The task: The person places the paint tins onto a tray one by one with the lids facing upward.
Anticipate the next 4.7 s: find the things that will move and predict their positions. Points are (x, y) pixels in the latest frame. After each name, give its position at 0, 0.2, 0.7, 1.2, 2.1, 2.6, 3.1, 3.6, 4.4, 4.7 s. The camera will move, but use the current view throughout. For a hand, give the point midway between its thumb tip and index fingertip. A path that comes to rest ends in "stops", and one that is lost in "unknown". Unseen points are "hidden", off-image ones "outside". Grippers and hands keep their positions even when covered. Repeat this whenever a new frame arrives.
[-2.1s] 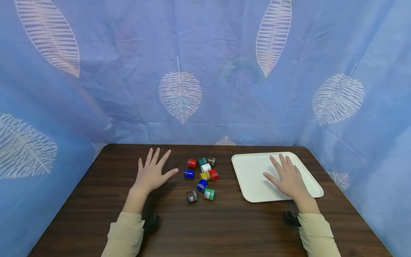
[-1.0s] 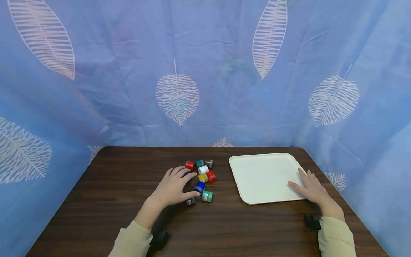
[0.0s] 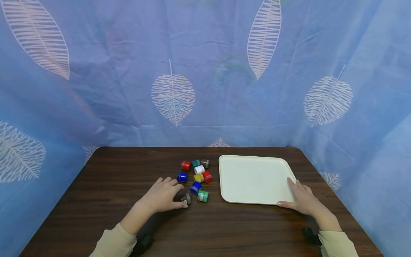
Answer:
brown paint tin: (186, 199) (186, 199) (187, 200) (190, 196) (215, 177) (233, 170) (251, 165) (262, 158) (273, 159) (275, 161)
left hand: (190, 198) (191, 201) (194, 202) (198, 197) (223, 179) (240, 172) (257, 166) (269, 159) (280, 160) (281, 162)

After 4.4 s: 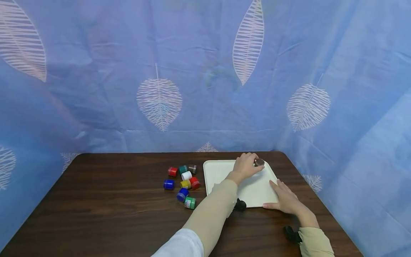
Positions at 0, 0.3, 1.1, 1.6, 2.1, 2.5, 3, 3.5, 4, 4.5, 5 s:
left hand: (266, 163) (267, 165) (269, 166) (271, 163) (271, 163) (266, 170) (246, 180) (226, 189) (210, 195) (204, 203) (200, 205)

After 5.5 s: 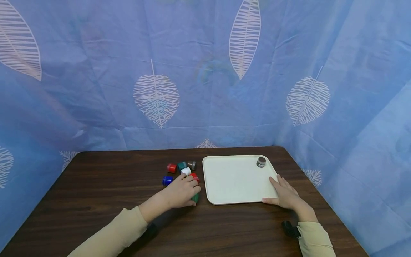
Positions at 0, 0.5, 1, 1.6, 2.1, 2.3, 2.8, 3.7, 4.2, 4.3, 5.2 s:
green paint tin: (195, 198) (202, 187) (217, 178) (231, 166) (240, 160) (242, 158) (247, 157) (245, 161) stops
left hand: (202, 199) (210, 189) (224, 180) (238, 167) (247, 161) (249, 159) (254, 156) (251, 160) stops

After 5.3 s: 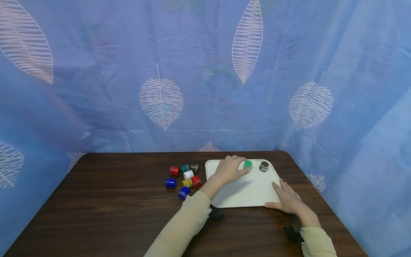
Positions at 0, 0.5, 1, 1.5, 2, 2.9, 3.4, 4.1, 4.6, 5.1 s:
blue paint tin: (184, 193) (184, 193) (184, 193) (184, 193) (184, 193) (187, 194) (193, 196) (209, 186) (218, 174) (226, 166)
left hand: (253, 165) (241, 174) (222, 183) (202, 184) (190, 191) (193, 197) (201, 197) (216, 187) (225, 176) (233, 166)

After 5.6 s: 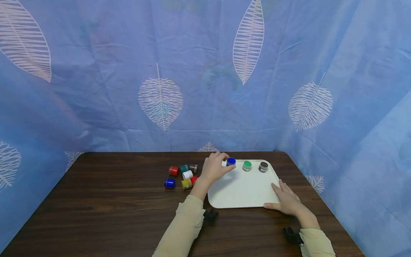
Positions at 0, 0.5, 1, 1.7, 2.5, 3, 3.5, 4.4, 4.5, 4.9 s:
left hand: (237, 163) (237, 163) (236, 163) (237, 164) (235, 163) (234, 167) (232, 173) (215, 185) (213, 186) (205, 184)

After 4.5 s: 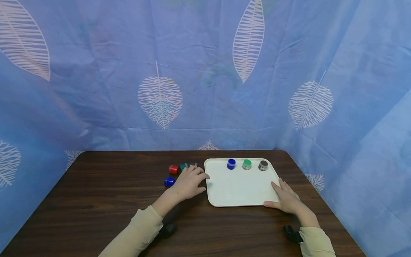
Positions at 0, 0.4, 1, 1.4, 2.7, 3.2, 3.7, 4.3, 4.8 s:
red paint tin: (196, 181) (196, 181) (198, 183) (199, 182) (214, 164) (215, 160) (215, 161) stops
left hand: (213, 184) (205, 183) (203, 182) (204, 183) (220, 164) stops

